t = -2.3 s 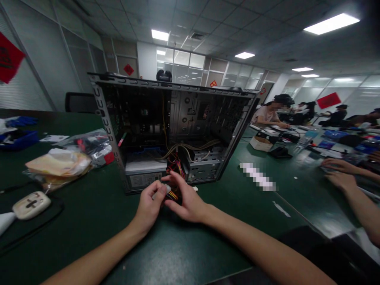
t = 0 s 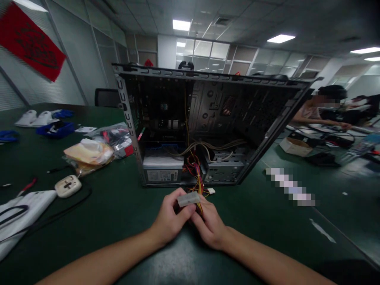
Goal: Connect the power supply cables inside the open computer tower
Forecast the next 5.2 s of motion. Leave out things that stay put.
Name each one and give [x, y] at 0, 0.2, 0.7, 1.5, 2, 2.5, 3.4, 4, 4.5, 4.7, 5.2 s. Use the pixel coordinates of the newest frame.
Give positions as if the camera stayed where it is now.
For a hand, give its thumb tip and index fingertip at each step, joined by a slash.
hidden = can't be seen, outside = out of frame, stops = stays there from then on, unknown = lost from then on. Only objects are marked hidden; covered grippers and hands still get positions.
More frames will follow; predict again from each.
multicolored power cable bundle with white 24-pin connector: [189, 199] [189, 198] [187, 148] [161, 128] [159, 126] [156, 127] [156, 149] [195, 222] [199, 205] [191, 189] [188, 175]
left hand: [195, 206]/[187, 210] [196, 203]/[186, 208] [191, 189]/[183, 204] [192, 190]/[184, 204] [191, 194]/[186, 204] [190, 189]/[191, 193] [155, 153]/[169, 155] [190, 218]/[204, 219] [197, 207]/[207, 209] [194, 196]/[196, 199] [189, 187]/[184, 197]
right hand: [190, 214]/[187, 221] [190, 214]/[188, 221] [189, 162]/[185, 161] [161, 129]/[166, 131] [160, 125]/[163, 130] [157, 126]/[162, 132] [199, 188]/[206, 197] [195, 197]/[186, 190] [198, 197]/[188, 191] [201, 201]/[193, 195] [201, 184]/[205, 202]

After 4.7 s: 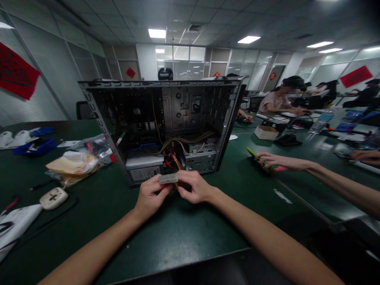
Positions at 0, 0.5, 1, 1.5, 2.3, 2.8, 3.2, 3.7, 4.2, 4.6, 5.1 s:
multicolored power cable bundle with white 24-pin connector: [169, 180] [165, 168] [167, 166] [167, 167] [167, 168] [166, 169] [166, 175] [164, 175] [162, 177] stops
left hand: [172, 185]/[175, 188] [167, 178]/[165, 188] [167, 175]/[170, 179] [166, 176]/[170, 177] [165, 175]/[171, 183] [163, 176]/[170, 184] [171, 182]/[172, 177] [169, 182]/[171, 189] [171, 183]/[171, 183] [171, 185]/[171, 186] [173, 184]/[171, 182]
right hand: [179, 188]/[172, 184] [175, 174]/[183, 189] [176, 172]/[182, 187] [176, 173]/[182, 189] [175, 175]/[181, 190] [174, 177]/[178, 190] [172, 186]/[175, 192] [174, 180]/[177, 190] [172, 188]/[173, 192] stops

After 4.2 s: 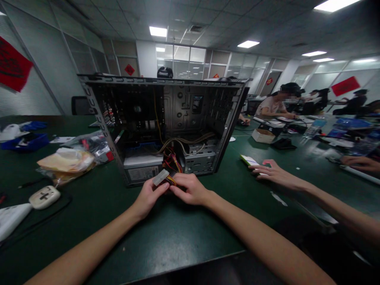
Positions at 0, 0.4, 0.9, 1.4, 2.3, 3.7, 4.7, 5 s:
multicolored power cable bundle with white 24-pin connector: [161, 178] [161, 179] [160, 181] [161, 183] [161, 182] [156, 191] [161, 201] [162, 186]
left hand: [170, 184]/[170, 184] [171, 186]/[170, 187] [172, 185]/[170, 183] [170, 187]/[171, 189] [170, 185]/[171, 186] [166, 197]/[166, 189] [166, 212]/[180, 192] [167, 190]/[176, 186]
right hand: [171, 189]/[172, 194] [171, 191]/[173, 195] [172, 191]/[171, 194] [169, 195]/[170, 192] [172, 188]/[168, 186] [156, 213]/[163, 209] [151, 221]/[156, 213] [156, 210]/[160, 203]

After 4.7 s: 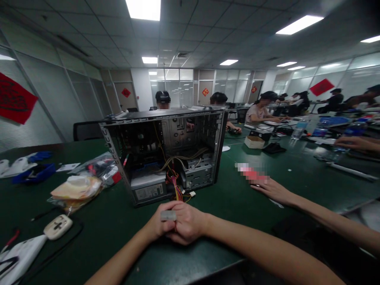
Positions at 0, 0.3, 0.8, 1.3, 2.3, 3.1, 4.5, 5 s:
multicolored power cable bundle with white 24-pin connector: [169, 215] [168, 201] [143, 154] [137, 151] [137, 152] [141, 149] stops
left hand: [174, 225]/[185, 205] [174, 205]/[180, 200] [180, 201]/[186, 204] [185, 211]/[187, 215] [182, 209]/[184, 200] [138, 175]/[147, 163] [142, 168]/[154, 163] [140, 167]/[152, 162]
right hand: [161, 236]/[165, 229] [164, 225]/[167, 219] [142, 163]/[150, 164] [139, 154]/[146, 155] [139, 152]/[146, 154] [176, 200]/[182, 202] [175, 204]/[182, 206] [176, 203]/[182, 206]

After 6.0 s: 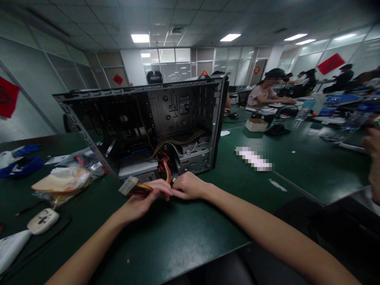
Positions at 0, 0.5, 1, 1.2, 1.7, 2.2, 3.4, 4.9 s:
multicolored power cable bundle with white 24-pin connector: [129, 186] [158, 207] [172, 179] [171, 187] [169, 183] [167, 172] [166, 175] [165, 178]
left hand: [160, 189]/[172, 197] [173, 203]/[174, 203] [168, 197]/[172, 194] [165, 197]/[171, 193] [164, 191]/[168, 189] [166, 184]/[165, 188] [165, 184]/[165, 189] [167, 186]/[169, 182]
right hand: [170, 192]/[177, 194] [161, 211]/[155, 198] [170, 188]/[172, 189] [166, 199]/[162, 189] [164, 194]/[170, 195] [165, 183]/[176, 197] stops

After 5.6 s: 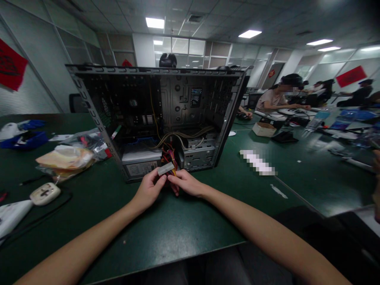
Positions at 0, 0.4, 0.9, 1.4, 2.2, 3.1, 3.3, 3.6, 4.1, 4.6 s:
multicolored power cable bundle with white 24-pin connector: [166, 169] [165, 170] [164, 171] [160, 171] [162, 175] [160, 176] stops
left hand: [167, 175]/[170, 175] [167, 177]/[170, 176] [167, 177]/[171, 178] [164, 176]/[165, 176] [166, 179]/[166, 183] [161, 179]/[165, 170] [160, 180]/[165, 172] stops
right hand: [167, 178]/[174, 189] [167, 178]/[174, 189] [167, 179]/[174, 190] [164, 186]/[169, 184] [166, 188]/[170, 187] [243, 134]/[235, 144] [254, 138]/[245, 146] [250, 144]/[244, 149] [254, 152]/[252, 148] [253, 153]/[250, 151]

